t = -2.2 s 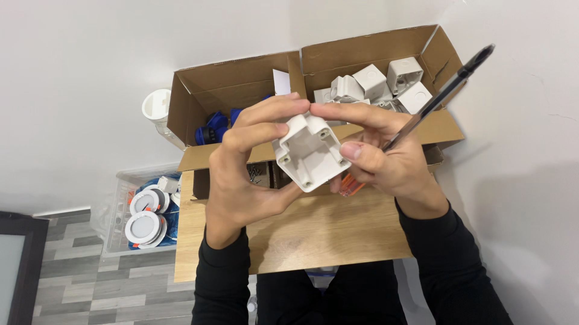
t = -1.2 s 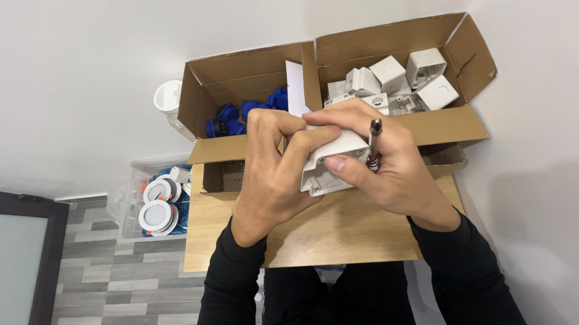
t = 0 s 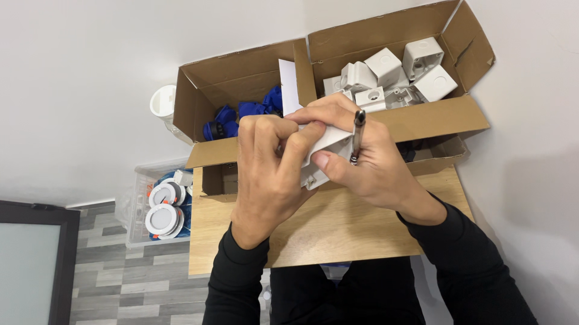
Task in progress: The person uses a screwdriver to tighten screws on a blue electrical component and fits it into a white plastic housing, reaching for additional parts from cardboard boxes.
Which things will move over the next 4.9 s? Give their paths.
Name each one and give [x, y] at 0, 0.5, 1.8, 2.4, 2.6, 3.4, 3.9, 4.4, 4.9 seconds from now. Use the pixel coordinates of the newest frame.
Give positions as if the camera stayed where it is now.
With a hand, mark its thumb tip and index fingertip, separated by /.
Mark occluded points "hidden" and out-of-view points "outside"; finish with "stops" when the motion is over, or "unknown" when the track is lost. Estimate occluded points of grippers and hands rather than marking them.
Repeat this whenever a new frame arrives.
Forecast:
empty white plastic housing: [326, 153] [326, 154] [325, 153] [322, 157] [322, 158] [320, 160] [320, 160] [320, 159] [307, 171]
orange-handled screwdriver: [354, 154] [354, 156] [353, 154] [352, 150] [353, 148] [351, 157] [350, 152] [348, 151] [466, 132]
left hand: [327, 141]/[315, 126] [323, 139]/[315, 127] [326, 140]/[314, 126] [327, 144]/[310, 130] [324, 142]/[310, 130] [327, 148]/[309, 133] [326, 145]/[306, 132] [324, 145]/[307, 132] [353, 185]/[298, 133]
right hand: [315, 156]/[291, 121] [314, 156]/[291, 123] [313, 155]/[288, 123] [315, 157]/[284, 125] [314, 158]/[283, 124] [313, 165]/[281, 120] [314, 159]/[280, 121] [314, 158]/[282, 119] [402, 135]/[381, 128]

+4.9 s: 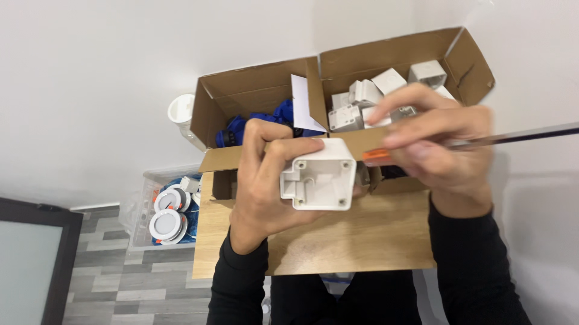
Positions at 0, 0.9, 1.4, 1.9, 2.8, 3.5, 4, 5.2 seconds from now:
empty white plastic housing: [319, 175] [319, 177] [319, 175] [316, 177] [348, 165] [348, 164] [347, 162] [346, 61]
orange-handled screwdriver: [466, 144] [470, 161] [465, 176] [425, 181] [394, 165] [390, 164] [391, 161] [537, 89]
left hand: [362, 190]/[314, 140] [341, 181]/[310, 135] [342, 180]/[310, 139] [347, 190]/[295, 165] [350, 168]/[343, 143] [345, 164]/[343, 147] [336, 163]/[343, 145] [351, 89]/[334, 46]
right hand: [408, 146]/[389, 138] [384, 163]/[393, 153] [386, 171]/[381, 156] [357, 179]/[347, 140] [355, 162]/[341, 133] [350, 165]/[335, 136] [350, 162]/[333, 135] [459, 56]/[458, 66]

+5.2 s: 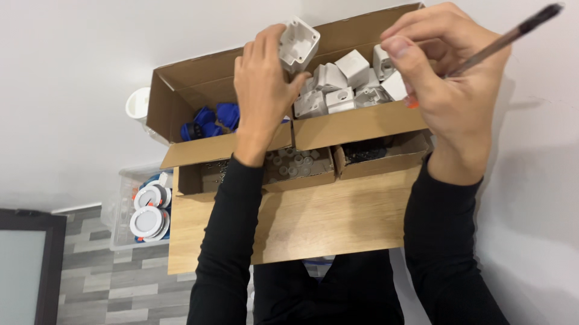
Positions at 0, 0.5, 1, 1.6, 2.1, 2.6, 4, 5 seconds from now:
empty white plastic housing: [297, 44] [301, 88] hidden hidden hidden hidden hidden hidden
orange-handled screwdriver: [466, 66] [491, 83] [474, 206] [461, 306] [512, 320] [530, 314] [352, 208] [352, 208]
white socket with blue cover: hidden hidden [160, 180] [160, 180] [195, 172] [114, 259] outside outside
left hand: [309, 74]/[283, 28] [203, 134]/[180, 115] [176, 111]/[163, 105] [268, 131]/[250, 111] [277, 128]/[251, 112] [229, 147]/[223, 141] [286, 271]/[280, 257] [297, 274]/[294, 265]
right hand: [391, 35]/[392, 46] [375, 76]/[393, 71] [521, 254]/[509, 219] [447, 322]/[446, 322] outside/[512, 324] [510, 320]/outside [285, 278]/[281, 252] [290, 272]/[294, 250]

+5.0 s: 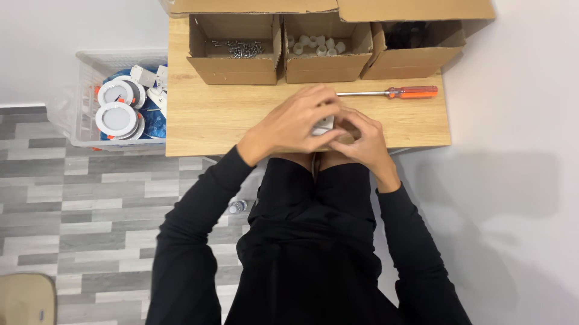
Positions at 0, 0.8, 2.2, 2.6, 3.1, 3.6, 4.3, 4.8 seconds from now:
orange-handled screwdriver: [382, 93] [382, 93] [382, 93] [382, 93] [382, 93] [384, 100] [386, 165] [383, 167]
white socket with blue cover: [323, 124] [346, 111] [334, 119] [329, 120] [328, 114] [313, 112] [300, 113] [308, 116]
left hand: [341, 132]/[338, 124] [341, 131]/[347, 121] outside/[308, 3] [330, 37]/[333, 36] [334, 80]/[341, 76] [307, 126]/[325, 120] [308, 131]/[300, 101] [321, 134]/[306, 108]
right hand: [323, 140]/[332, 117] [325, 138]/[334, 114] [324, 144]/[335, 110] [323, 143]/[335, 110] [375, 114]/[386, 92] [406, 111]/[413, 95] [426, 168]/[426, 162] [420, 170]/[420, 163]

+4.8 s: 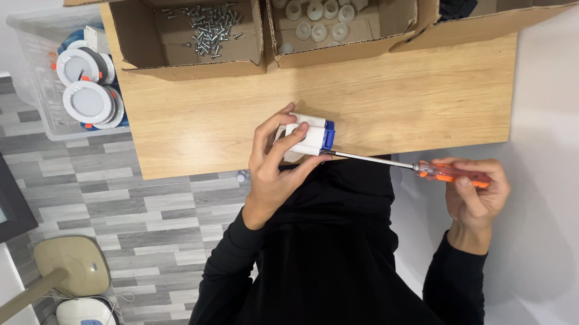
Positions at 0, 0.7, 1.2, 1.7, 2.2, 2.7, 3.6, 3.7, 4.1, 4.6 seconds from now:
right hand: [459, 177]/[461, 168] [459, 167]/[445, 164] [444, 185]/[458, 166] [444, 177]/[453, 164] [445, 172]/[448, 160] [450, 161]/[442, 159] [447, 177]/[461, 164] [464, 168]/[452, 148] [446, 177]/[458, 167] [456, 169]/[456, 159]

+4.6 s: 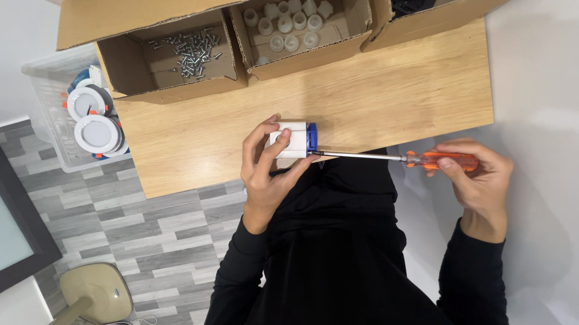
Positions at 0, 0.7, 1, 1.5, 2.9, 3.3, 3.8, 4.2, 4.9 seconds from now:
orange-handled screwdriver: [398, 158] [399, 159] [398, 160] [398, 158] [418, 154] [418, 159] [406, 158] [403, 165] [401, 165]
white socket with blue cover: [293, 140] [293, 140] [292, 140] [294, 141] [297, 144] [301, 155] stops
left hand: [316, 153]/[289, 134] [316, 153]/[288, 134] [314, 154]/[288, 134] [315, 152]/[288, 135] [311, 157]/[294, 117] [328, 174]/[311, 144] [330, 171]/[313, 151] [330, 172]/[319, 141] [329, 170]/[319, 140]
right hand: [440, 159]/[439, 149] [440, 161]/[440, 152] [441, 179]/[442, 147] [431, 172]/[442, 167] [479, 157]/[472, 150] [481, 161]/[474, 155] [461, 163]/[458, 155] [449, 160]/[437, 160] [442, 157]/[433, 160]

